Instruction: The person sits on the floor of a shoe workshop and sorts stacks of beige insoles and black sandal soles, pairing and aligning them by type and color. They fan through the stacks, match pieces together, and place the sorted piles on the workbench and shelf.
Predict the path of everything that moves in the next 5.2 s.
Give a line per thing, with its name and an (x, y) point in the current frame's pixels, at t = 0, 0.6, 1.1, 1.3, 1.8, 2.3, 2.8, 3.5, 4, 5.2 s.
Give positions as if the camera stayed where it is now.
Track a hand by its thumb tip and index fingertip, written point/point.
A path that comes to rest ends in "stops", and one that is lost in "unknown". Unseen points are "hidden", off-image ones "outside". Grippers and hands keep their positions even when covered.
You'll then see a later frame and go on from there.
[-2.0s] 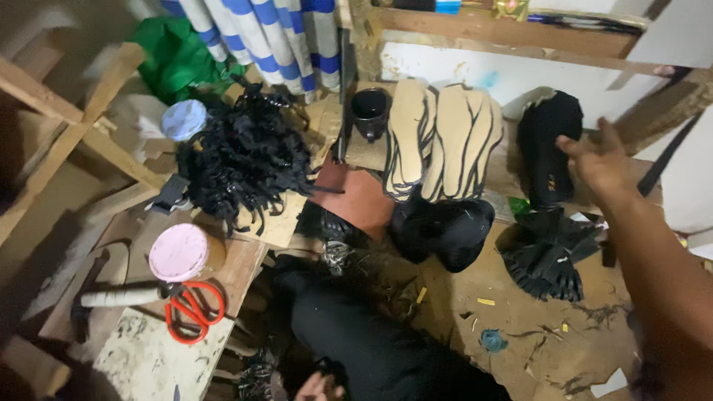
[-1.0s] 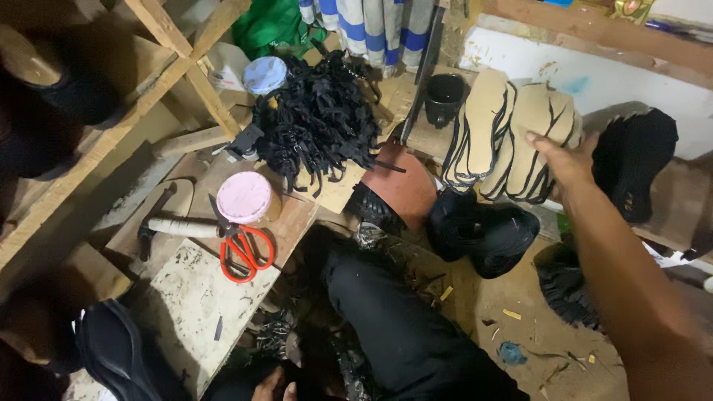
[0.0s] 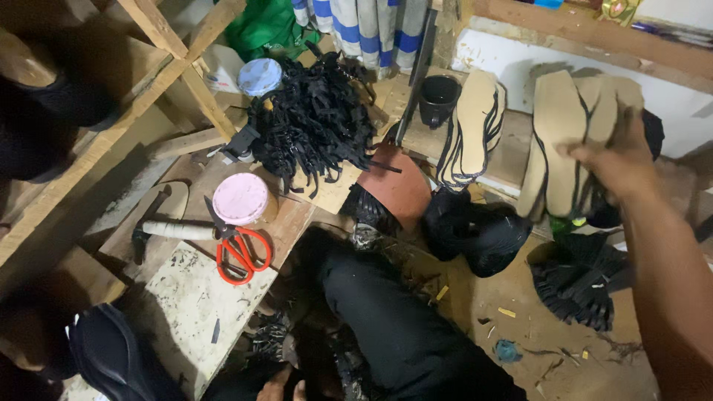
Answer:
stack of beige and black insoles: (579, 145) (335, 333) (259, 335) (209, 334) (172, 365) outside outside outside outside outside
single beige insole: hidden hidden hidden hidden hidden hidden (155, 269) (127, 262) (127, 262) hidden
single beige insole: hidden hidden hidden hidden hidden hidden (138, 299) outside stops
left hand: (302, 375)/(287, 361) (297, 350)/(332, 312) (233, 363)/(269, 310) (190, 375)/(233, 308) outside/(213, 332) outside/(173, 374) outside/(135, 400) outside outside outside/(87, 387)
right hand: (559, 149)/(621, 100) (348, 354)/(342, 283) (273, 349)/(257, 321) (249, 375)/(219, 333) outside/(163, 350) outside/(131, 377) (180, 281)/(156, 231) outside outside (197, 310)/(176, 290)

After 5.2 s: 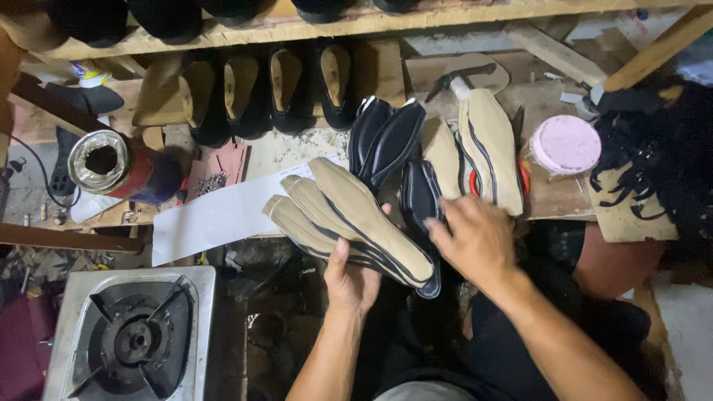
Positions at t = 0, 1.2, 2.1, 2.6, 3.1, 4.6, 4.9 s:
stack of beige and black insoles: (348, 226) (356, 232) (355, 242) (365, 237) (374, 249) (441, 185) (451, 183)
single beige insole: hidden (389, 207) (452, 181) hidden hidden hidden hidden
left hand: (342, 241)/(360, 201) (358, 244)/(372, 217) (331, 255)/(368, 208) (350, 251)/(385, 211) (338, 250)/(373, 207) (433, 244)/(412, 218) (445, 232)/(418, 206)
right hand: (440, 225)/(446, 196) (419, 236)/(431, 197) (416, 269)/(419, 239) (418, 282)/(422, 253) (444, 248)/(455, 221) (488, 196)/(527, 158) (471, 208)/(504, 167)

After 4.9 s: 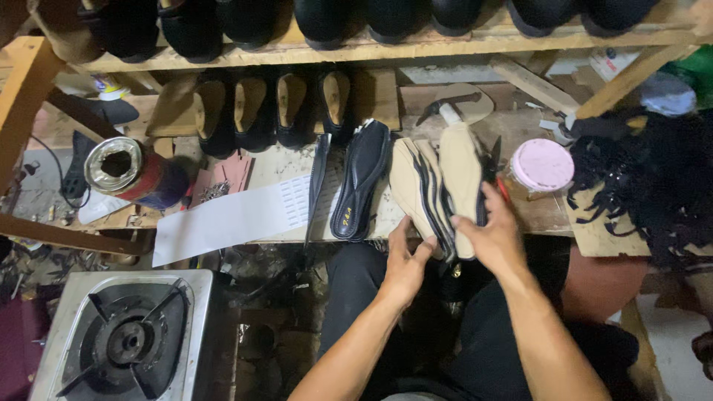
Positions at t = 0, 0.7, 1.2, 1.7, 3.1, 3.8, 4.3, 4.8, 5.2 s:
stack of beige and black insoles: (437, 195) (434, 218) (434, 222) (429, 215) (423, 218) (433, 228) (455, 186) (449, 161) (417, 161)
left hand: (430, 239)/(406, 216) (415, 255)/(400, 222) (416, 258)/(400, 224) (422, 262)/(400, 226) (405, 256)/(400, 230) (421, 254)/(430, 241) (436, 233)/(418, 165) (449, 221)/(415, 154) (437, 230)/(424, 191)
right hand: (454, 218)/(484, 182) (451, 256)/(480, 222) (451, 257)/(480, 227) (435, 266)/(467, 228) (422, 280)/(460, 233) (451, 271)/(466, 238) (430, 286)/(440, 258) (439, 315)/(441, 294) (438, 316)/(439, 297)

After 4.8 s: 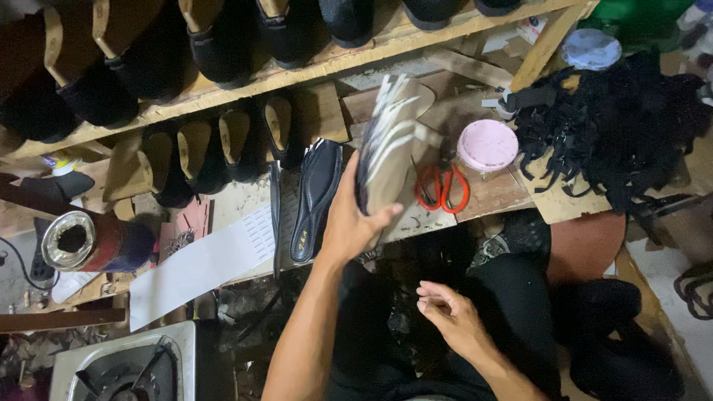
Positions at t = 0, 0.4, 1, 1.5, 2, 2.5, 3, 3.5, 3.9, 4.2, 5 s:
stack of beige and black insoles: (385, 156) (357, 162) (421, 204) (427, 226) (443, 276) (476, 295) (649, 368) (506, 320) (499, 332) (513, 333) outside
left hand: (398, 214)/(354, 156) (392, 225)/(372, 190) (401, 239)/(384, 183) (434, 285)/(419, 229) (461, 335)/(449, 307) (476, 346)/(470, 315) outside/(574, 369) (486, 329)/(502, 321) (459, 331)/(482, 329) (457, 315)/(471, 296) (447, 317)/(449, 306)
right hand: (421, 305)/(421, 284) (421, 307)/(420, 287) (418, 312)/(417, 295) (454, 304)/(464, 267) (491, 310)/(502, 251) outside/(507, 351) outside outside/(562, 378) (522, 398)/(533, 343) outside/(576, 351) outside

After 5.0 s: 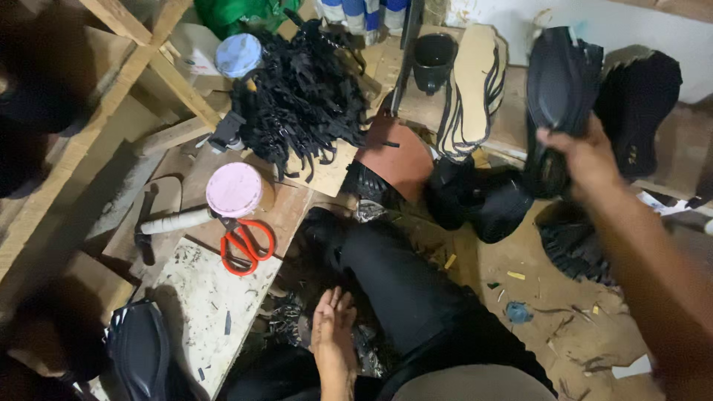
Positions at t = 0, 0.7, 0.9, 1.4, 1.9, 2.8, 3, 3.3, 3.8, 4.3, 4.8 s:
stack of beige and black insoles: (560, 106) (562, 90) (572, 91) (568, 92) (573, 92) (571, 91) (576, 92) stops
left hand: (323, 306)/(328, 290) (323, 311)/(330, 298) (323, 312)/(330, 301) (326, 318)/(333, 305) (329, 317)/(335, 305) (332, 320)/(338, 309) (332, 321)/(337, 310) (333, 320)/(339, 310) (332, 322)/(338, 310) (334, 321)/(340, 309) (330, 328)/(336, 314)
right hand: (539, 138)/(572, 107) (548, 97)/(588, 79) (562, 100)/(588, 71) (543, 136)/(593, 63) (556, 105)/(598, 89) (559, 116)/(591, 97) (564, 114)/(591, 92) (563, 120)/(595, 92) (562, 114)/(602, 95) (542, 112)/(559, 98) (490, 109)/(503, 97)

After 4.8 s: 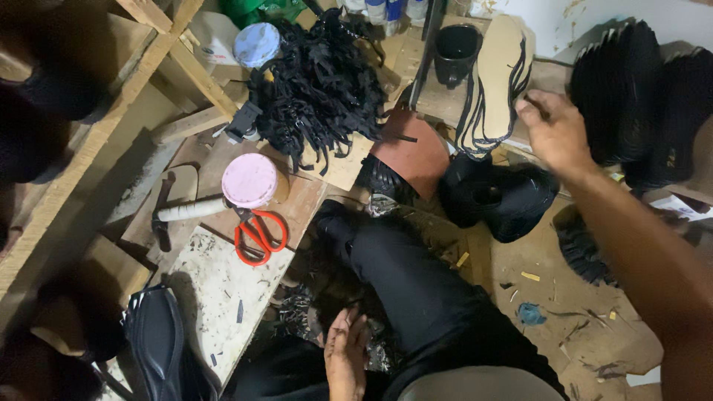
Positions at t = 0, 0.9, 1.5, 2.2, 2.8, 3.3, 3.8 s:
stack of beige insoles with black edges: (495, 86) (504, 89) (520, 116) (305, 272) (260, 319) (235, 364) (231, 355)
left hand: (341, 323)/(347, 310) (338, 320)/(345, 309) (347, 311)/(353, 296) (294, 317)/(322, 269) (265, 356)/(278, 310) outside/(231, 334) (242, 377)/(244, 342)
right hand: (516, 105)/(529, 93) (503, 119)/(514, 98) (502, 146)/(508, 127) (351, 314)/(338, 266) (299, 341)/(281, 307) (254, 273)/(241, 243) (267, 368)/(247, 341)

